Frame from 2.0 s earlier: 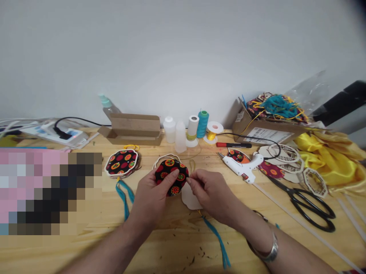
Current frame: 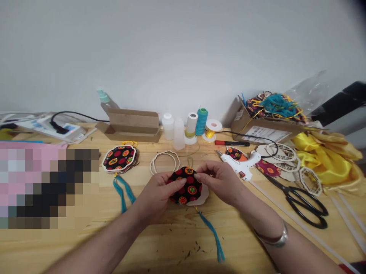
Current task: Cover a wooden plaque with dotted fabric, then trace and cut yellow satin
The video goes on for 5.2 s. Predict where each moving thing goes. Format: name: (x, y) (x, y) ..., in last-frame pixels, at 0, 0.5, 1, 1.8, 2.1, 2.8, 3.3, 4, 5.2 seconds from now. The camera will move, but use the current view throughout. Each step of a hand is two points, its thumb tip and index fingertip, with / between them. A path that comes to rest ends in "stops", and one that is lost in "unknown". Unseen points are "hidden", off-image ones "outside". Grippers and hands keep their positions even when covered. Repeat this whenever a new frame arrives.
black fabric piece with red and yellow dots: (185, 186) (193, 180) (194, 187) stops
left hand: (190, 178)/(193, 177) (188, 176)/(182, 185) (186, 181)/(178, 191) (184, 182)/(179, 192) (183, 183)/(179, 191) (183, 183)/(175, 177) (187, 194)/(192, 179) (187, 191)/(190, 175) (187, 187)/(194, 187)
right hand: (196, 174)/(195, 177) (203, 170)/(203, 175) (206, 179)/(211, 184) (206, 181)/(210, 186) (206, 182)/(209, 187) (203, 179)/(216, 182) (201, 191)/(191, 186) (203, 192)/(192, 185) (198, 181)/(189, 180)

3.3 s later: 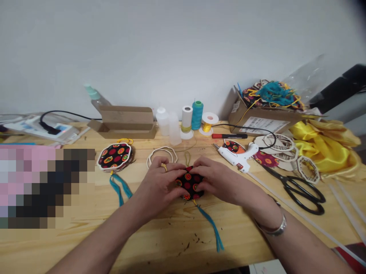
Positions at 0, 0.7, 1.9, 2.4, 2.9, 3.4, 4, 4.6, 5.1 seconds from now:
left hand: (184, 189)/(189, 174) (185, 186)/(187, 169) (185, 182)/(191, 181) (176, 174)/(177, 160) (172, 211)/(174, 194) (163, 187)/(163, 172) (172, 174)/(173, 185) (174, 168)/(178, 167) (173, 168)/(177, 161)
right hand: (199, 185)/(188, 181) (201, 185)/(190, 179) (195, 175)/(186, 175) (218, 176)/(210, 169) (226, 206)/(218, 195) (225, 200)/(220, 196) (218, 183)/(216, 192) (200, 162)/(197, 164) (195, 162)/(193, 165)

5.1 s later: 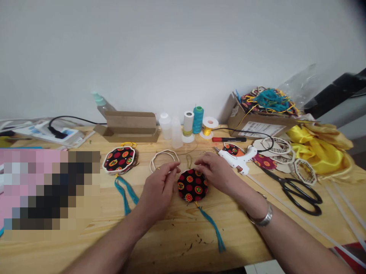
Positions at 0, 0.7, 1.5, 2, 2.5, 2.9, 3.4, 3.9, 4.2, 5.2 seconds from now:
black fabric piece with red and yellow dots: (192, 186) (192, 186) (193, 186) (184, 170) (191, 176) (193, 181) (193, 183) stops
left hand: (176, 170)/(180, 164) (178, 178)/(178, 185) (186, 182)/(189, 176) (176, 165)/(173, 165) (182, 173)/(180, 178) (182, 179)/(180, 187) (181, 183)/(180, 189) (180, 183)/(180, 190) (180, 184)/(179, 191) (192, 195)/(196, 175)
right hand: (197, 165)/(194, 167) (198, 168)/(196, 172) (198, 171)/(196, 176) (195, 170)/(194, 172) (201, 167)/(206, 173) (202, 170)/(209, 176) (202, 172)/(207, 177) (201, 174)/(206, 178) (201, 175)/(206, 178) (200, 188)/(193, 179)

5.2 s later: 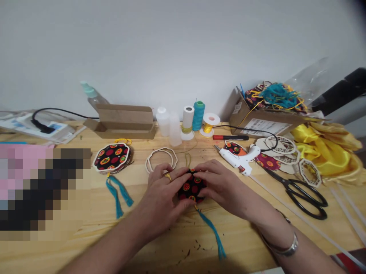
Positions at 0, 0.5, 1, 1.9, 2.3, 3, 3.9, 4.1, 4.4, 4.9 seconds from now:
black fabric piece with red and yellow dots: (190, 186) (190, 187) (192, 186) (192, 187) (200, 192) (200, 198) (202, 196) (202, 196) (201, 198) (193, 185)
wooden plaque with teal tassel: (190, 187) (190, 187) (190, 187) (193, 187) (201, 192) (200, 198) (202, 197) (202, 196) (201, 198) (194, 186)
left hand: (191, 197)/(195, 175) (189, 196)/(194, 177) (191, 200)/(190, 171) (189, 200)/(185, 156) (193, 209)/(189, 161) (194, 192)/(196, 187) (191, 187)/(190, 165) (193, 194)/(195, 166) (198, 200)/(203, 176) (190, 190)/(191, 166)
right hand: (199, 189)/(191, 180) (201, 190)/(192, 180) (205, 186)/(199, 165) (202, 195)/(200, 159) (200, 176)/(202, 178) (200, 183)/(206, 185) (201, 179)/(209, 181) (202, 179)/(208, 181) (201, 180)/(207, 182) (200, 177)/(209, 187)

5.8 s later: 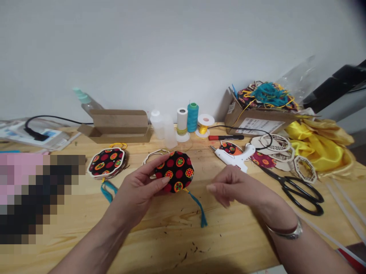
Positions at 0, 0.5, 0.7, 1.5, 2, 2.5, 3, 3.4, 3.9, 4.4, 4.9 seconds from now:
black fabric piece with red and yellow dots: (174, 172) (184, 183) (188, 192) stops
wooden plaque with teal tassel: (174, 173) (183, 184) (188, 192) stops
left hand: (173, 176)/(169, 155) (181, 187)/(182, 164) (185, 194)/(189, 171) (181, 188)/(184, 169) (174, 187)/(183, 171) (174, 187)/(180, 174) (173, 187)/(178, 174) (172, 188)/(174, 172) (172, 183)/(172, 168) (184, 197)/(190, 177) (182, 194)/(189, 178)
right hand: (206, 188)/(222, 203) (191, 190)/(187, 170) (191, 185)/(190, 175) (194, 174)/(198, 178) (193, 173)/(194, 177) (194, 174)/(192, 176) (193, 173)/(192, 176) (193, 173)/(192, 178) (198, 171)/(196, 166) (195, 202)/(187, 179) (196, 198)/(188, 176)

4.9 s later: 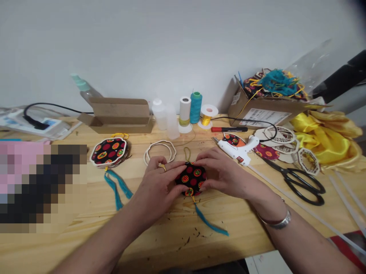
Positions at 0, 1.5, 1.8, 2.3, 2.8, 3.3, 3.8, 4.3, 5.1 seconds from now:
left hand: (185, 183)/(191, 168) (186, 185)/(190, 173) (181, 180)/(186, 169) (176, 175)/(183, 168) (176, 173)/(182, 168) (173, 172)/(181, 167) (177, 175)/(181, 172) (187, 187)/(195, 171) (182, 176)/(187, 164)
right hand: (199, 187)/(191, 166) (214, 190)/(217, 195) (206, 166)/(206, 168) (203, 166)/(204, 172) (202, 166)/(203, 172) (203, 165)/(204, 170) (202, 165)/(203, 172) (197, 185)/(190, 171) (209, 163)/(207, 166)

